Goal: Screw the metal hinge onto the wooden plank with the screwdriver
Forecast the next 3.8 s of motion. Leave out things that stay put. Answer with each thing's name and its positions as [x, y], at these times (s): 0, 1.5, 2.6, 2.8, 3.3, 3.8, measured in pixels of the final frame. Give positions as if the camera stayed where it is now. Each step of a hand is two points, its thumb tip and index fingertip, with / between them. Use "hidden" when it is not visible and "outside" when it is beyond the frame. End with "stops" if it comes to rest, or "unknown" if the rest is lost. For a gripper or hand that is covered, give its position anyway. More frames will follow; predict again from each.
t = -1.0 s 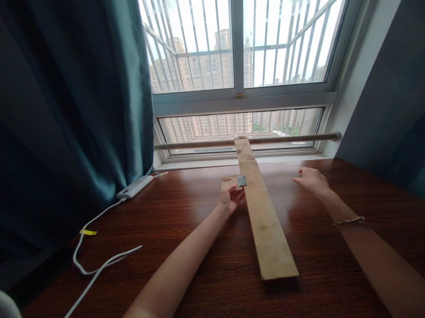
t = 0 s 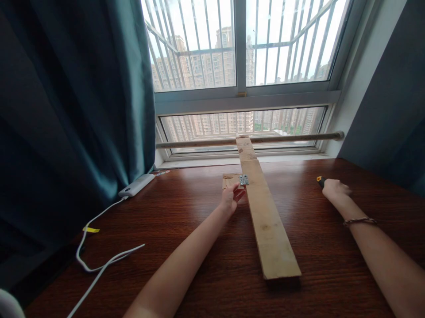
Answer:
yellow and black screwdriver: [325, 185] [268, 156] stops
right hand: [327, 188]/[328, 187] [262, 154]/[265, 157] [264, 158]/[268, 151] [262, 158]/[268, 151] [260, 157]/[263, 153] [260, 156]/[265, 154]

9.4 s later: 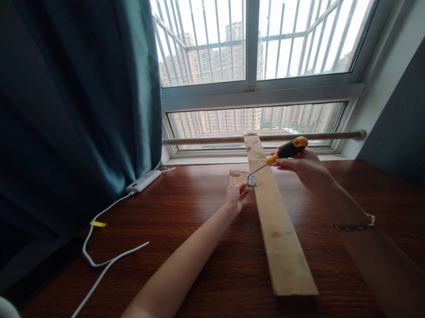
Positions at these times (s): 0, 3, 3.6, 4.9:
yellow and black screwdriver: [277, 156] [309, 161] [282, 161] [276, 160]
right hand: [275, 159]/[277, 153] [304, 148]/[313, 138] [283, 152]/[291, 150] [270, 158]/[281, 159]

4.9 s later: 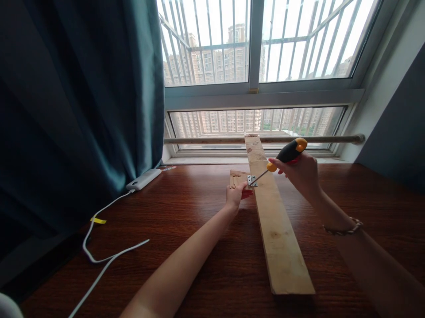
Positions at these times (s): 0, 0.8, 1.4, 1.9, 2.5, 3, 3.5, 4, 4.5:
yellow and black screwdriver: [278, 162] [283, 161] [280, 160] [285, 157] [294, 183] [287, 194] stops
right hand: [271, 160]/[282, 161] [276, 154]/[283, 162] [274, 157]/[281, 161] [279, 152]/[285, 158] [286, 176]/[296, 173] [280, 188]/[287, 184] [258, 176]/[259, 177] [248, 183]/[251, 182] [252, 178]/[252, 179]

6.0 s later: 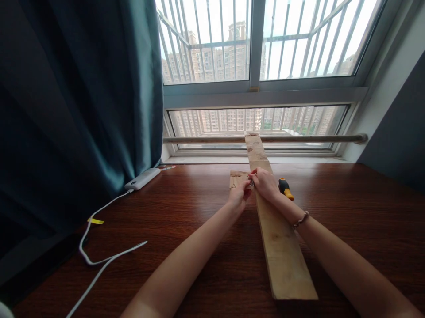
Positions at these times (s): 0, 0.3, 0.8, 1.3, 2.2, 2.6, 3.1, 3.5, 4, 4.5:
small wooden block: hidden [237, 181] [238, 179] [237, 180] [228, 180] [189, 183] [175, 193] [169, 191] stops
small metal screws: hidden hidden hidden hidden [274, 171] [258, 180] [242, 204] [240, 204] hidden hidden
right hand: [251, 174]/[252, 175] [250, 175]/[252, 174] [249, 177]/[250, 176] [248, 176]/[250, 174] [273, 165]/[275, 169] [255, 174]/[259, 172] [236, 198]/[240, 196] [242, 189]/[239, 194] [242, 185]/[237, 193] [237, 189]/[231, 197]

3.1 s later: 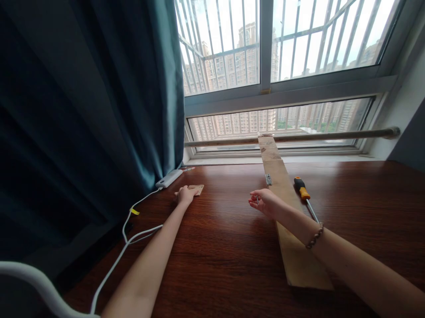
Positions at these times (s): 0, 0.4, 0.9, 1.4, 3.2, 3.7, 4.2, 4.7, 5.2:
yellow and black screwdriver: [304, 194] [304, 194] [304, 194] [304, 194] [304, 194] [304, 194] [304, 193] [318, 145] [300, 153]
left hand: [198, 191]/[191, 187] [223, 181]/[224, 182] [257, 199]/[256, 200] [211, 184]/[210, 185] [232, 190]/[232, 190] [254, 185]/[253, 184] [274, 177]/[273, 179] stops
right hand: [251, 194]/[255, 191] [256, 185]/[254, 190] [256, 182]/[251, 189] [251, 185]/[246, 192] unknown

